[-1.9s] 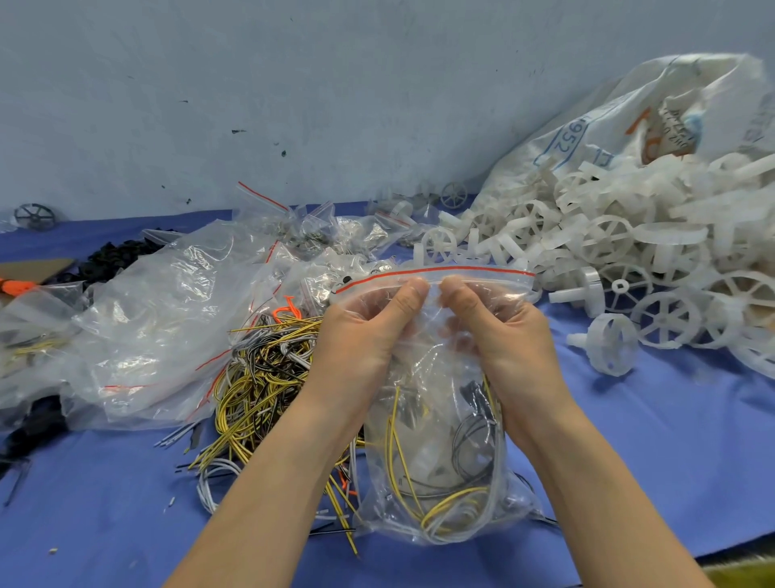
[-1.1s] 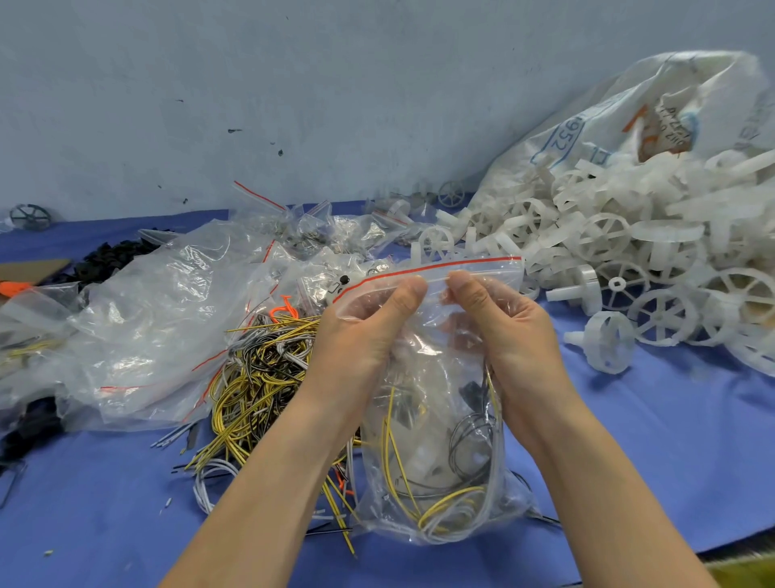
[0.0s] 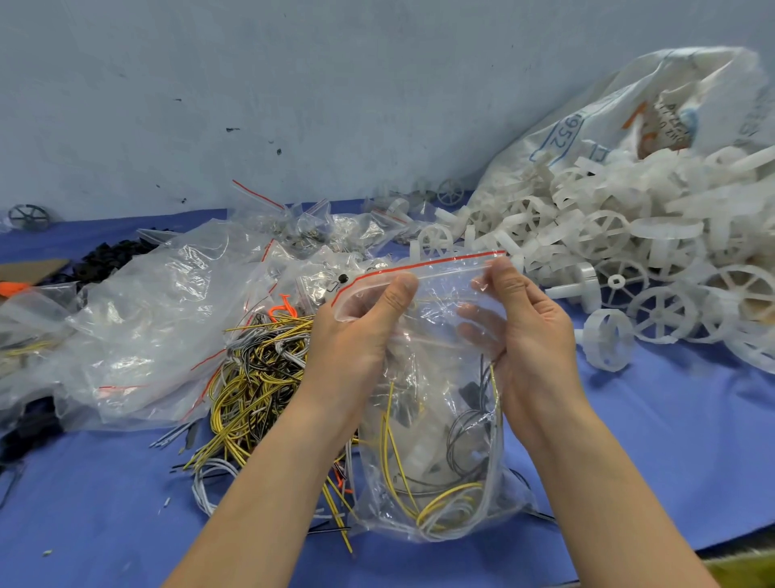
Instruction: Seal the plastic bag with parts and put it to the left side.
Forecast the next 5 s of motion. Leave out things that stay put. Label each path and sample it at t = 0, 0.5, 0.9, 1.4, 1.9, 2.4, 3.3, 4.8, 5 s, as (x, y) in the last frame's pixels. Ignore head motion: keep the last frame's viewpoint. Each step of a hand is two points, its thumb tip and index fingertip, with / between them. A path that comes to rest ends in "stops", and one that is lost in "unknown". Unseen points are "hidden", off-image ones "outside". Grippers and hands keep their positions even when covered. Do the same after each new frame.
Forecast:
left hand: (415, 275)/(418, 300) (416, 276)/(418, 299) (419, 275)/(418, 302) (415, 275)/(415, 306) (419, 272)/(420, 289) (421, 275)/(427, 295) (426, 278)/(435, 292) (443, 265)/(427, 286) (436, 273)/(426, 293)
right hand: (494, 259)/(480, 279) (490, 258)/(472, 280) (473, 264)/(459, 280) (473, 268)/(456, 275) (474, 268)/(456, 277) (457, 274)/(445, 287) (441, 280)/(435, 293) (438, 264)/(420, 278) (451, 251)/(439, 275)

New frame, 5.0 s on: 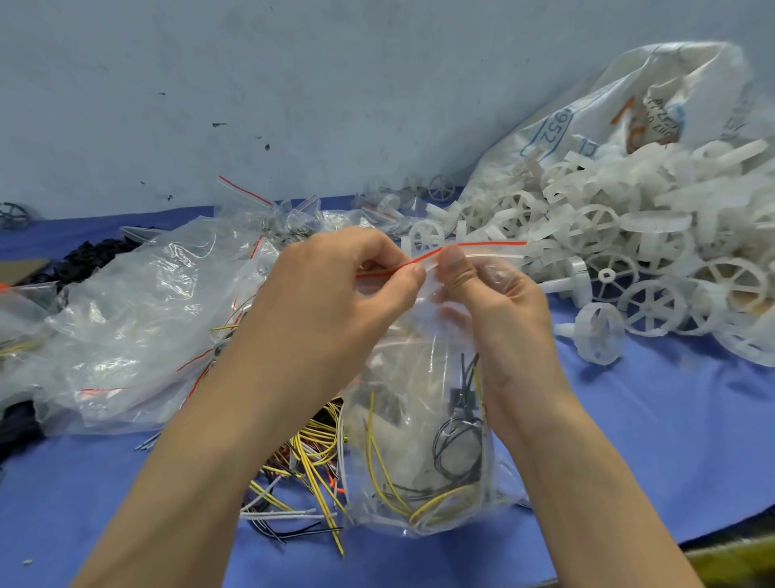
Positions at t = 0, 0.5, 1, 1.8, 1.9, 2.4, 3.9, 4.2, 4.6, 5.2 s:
clear zip bag filled with parts: (420, 394) (446, 376) (439, 372) (429, 375) (428, 376) (450, 399) (383, 338) outside outside outside
left hand: (426, 266)/(416, 288) (396, 296)/(382, 316) (354, 261)/(347, 280) (392, 252)/(389, 240) (428, 263)/(420, 244) (497, 256)/(470, 280) (384, 329)/(388, 361) (43, 245)/(70, 251) outside (0, 308)/(14, 307)
right hand: (442, 245)/(429, 270) (492, 229)/(492, 253) (508, 226)/(512, 252) (491, 228)/(478, 243) (475, 236)/(467, 248) (501, 232)/(497, 251) (420, 176)/(415, 194) (338, 237)/(339, 198) (300, 267)/(297, 226) (310, 267)/(305, 229)

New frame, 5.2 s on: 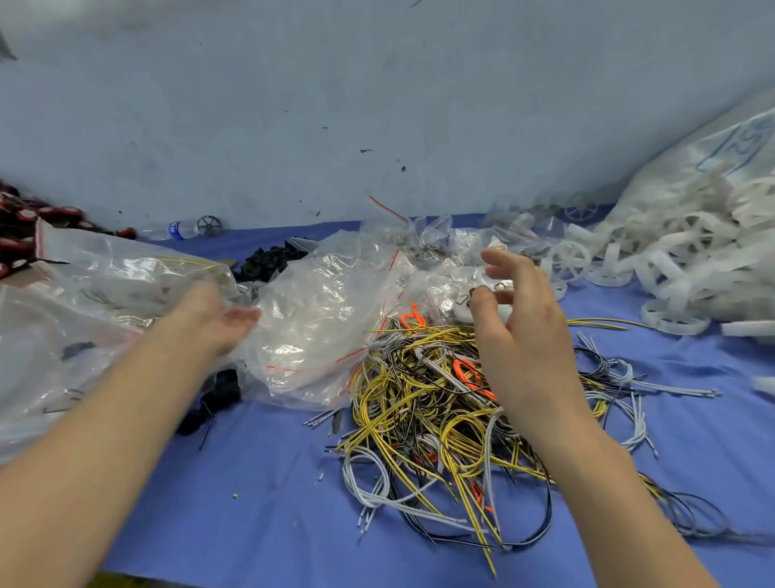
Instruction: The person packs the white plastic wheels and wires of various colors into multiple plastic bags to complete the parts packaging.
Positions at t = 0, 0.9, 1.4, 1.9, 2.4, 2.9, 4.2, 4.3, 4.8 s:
new clear plastic bag: hidden (396, 160) (648, 176) (622, 332) (603, 380) (632, 370) (702, 372) (701, 368) (694, 350)
left hand: (227, 297)/(231, 296) (423, 107)/(428, 93) (598, 51)/outside (546, 387)/(556, 357) (506, 397)/(506, 388) (542, 384)/(565, 394) (715, 312)/(725, 305) (741, 343)/(771, 336) outside
right hand: (484, 285)/(480, 249) (561, 295)/(568, 259) (660, 281)/(577, 300) outside (573, 381)/(561, 367) (554, 399)/(547, 399) (567, 398)/(566, 355) unknown

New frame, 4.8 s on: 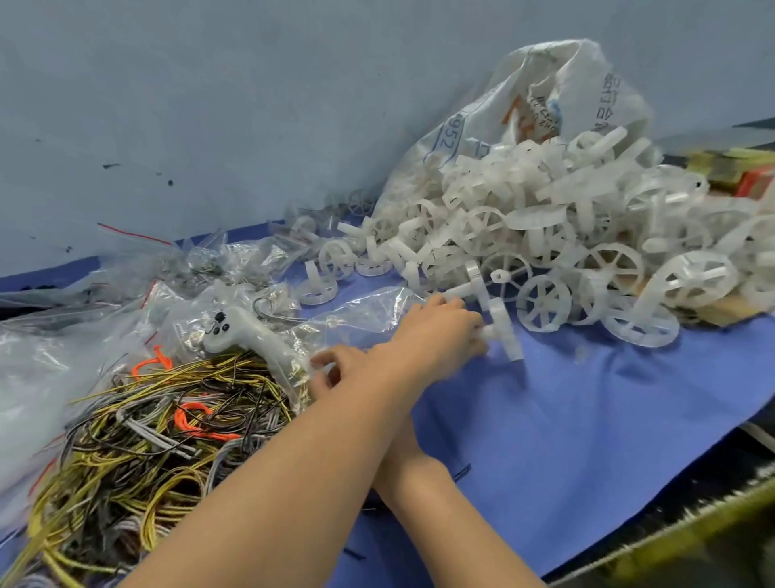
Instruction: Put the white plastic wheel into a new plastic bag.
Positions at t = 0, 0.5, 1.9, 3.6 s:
new clear plastic bag: (372, 334) (362, 319) (375, 363) (433, 369)
white plastic wheel: (503, 330) (233, 337) hidden (461, 358)
white plastic wheel: (473, 286) (473, 286) (473, 286) (401, 227)
left hand: (481, 335)/(474, 328) (229, 346)/(256, 354) unknown

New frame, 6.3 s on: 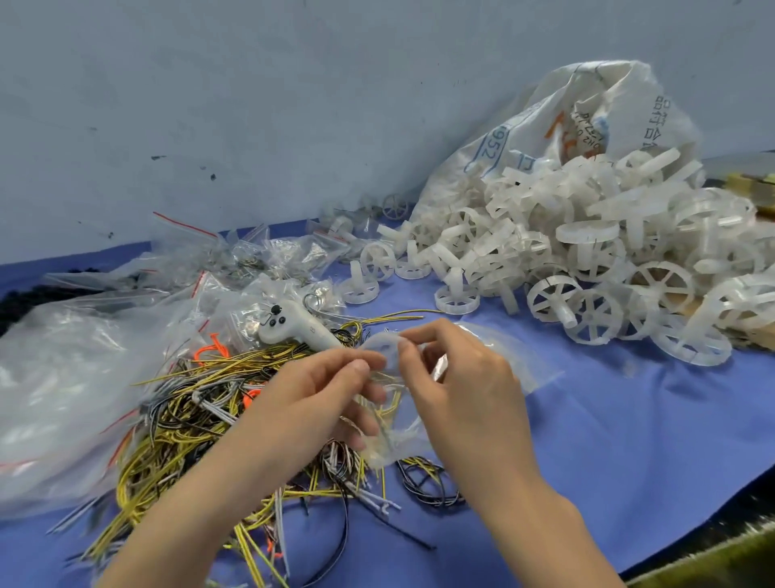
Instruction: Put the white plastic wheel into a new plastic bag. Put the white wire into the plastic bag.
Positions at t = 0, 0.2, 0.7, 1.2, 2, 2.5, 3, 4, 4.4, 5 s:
new clear plastic bag: (466, 370) (439, 379) (418, 388) (423, 386) (422, 386) (418, 383) (439, 372) (422, 388) stops
coiled white wire: (218, 410) (218, 410) (218, 410) (219, 406) (183, 315) (361, 397) hidden hidden hidden hidden
orange coil: (251, 398) (251, 398) (251, 398) (251, 398) (251, 398) (251, 398) (251, 398) (251, 398) (267, 409) (251, 377)
left hand: (359, 365)/(389, 364) (230, 338)/(261, 336) (198, 375)/(189, 407) (211, 387)/(203, 403) (136, 307)/(156, 299) (339, 372)/(352, 371) (382, 351)/(422, 389) (241, 364)/(245, 384) (255, 386)/(243, 391) (244, 359)/(238, 366)
right hand: (397, 345)/(403, 354) (382, 349)/(388, 356) (370, 354)/(375, 363) (375, 355)/(378, 364) (377, 349)/(379, 362) (369, 352)/(373, 360) (343, 378)/(347, 376) (372, 353)/(374, 358) (362, 357)/(363, 363) (369, 355)/(370, 361)

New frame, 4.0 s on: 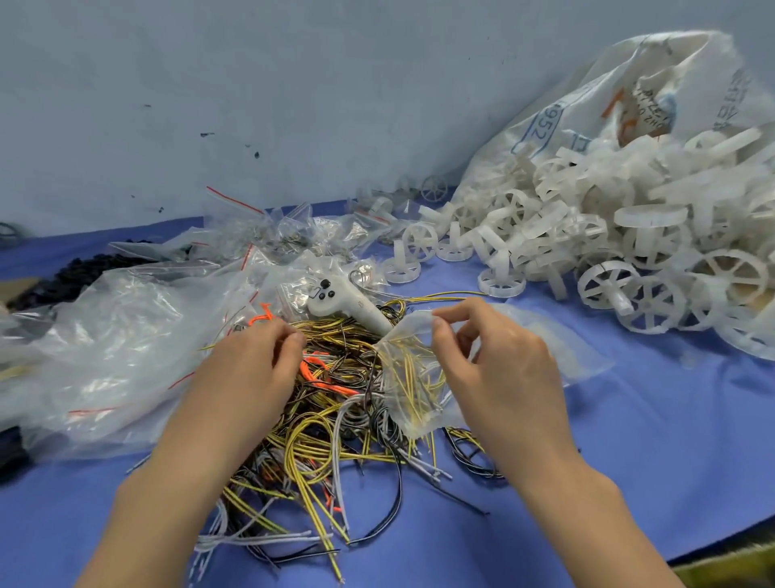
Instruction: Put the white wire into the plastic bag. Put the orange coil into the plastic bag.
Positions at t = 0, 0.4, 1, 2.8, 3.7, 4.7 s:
new clear plastic bag: (484, 361) (478, 365) (484, 363) (511, 353) (480, 365) (476, 369)
orange coil: (318, 376) (323, 375) (318, 342) (504, 346) hidden hidden
looped yellow wire: (311, 449) (311, 449) (311, 449) (311, 449) (305, 457) (274, 372)
left hand: (303, 331)/(305, 349) (313, 353)/(298, 358) (310, 325)/(304, 331) (400, 344)/(452, 404) (311, 412)/(313, 432) (268, 347)/(282, 335)
right hand: (435, 325)/(436, 331) (425, 328)/(424, 335) (433, 326)/(432, 333) (411, 353)/(422, 358) (416, 337)/(422, 343) (418, 338)/(421, 346)

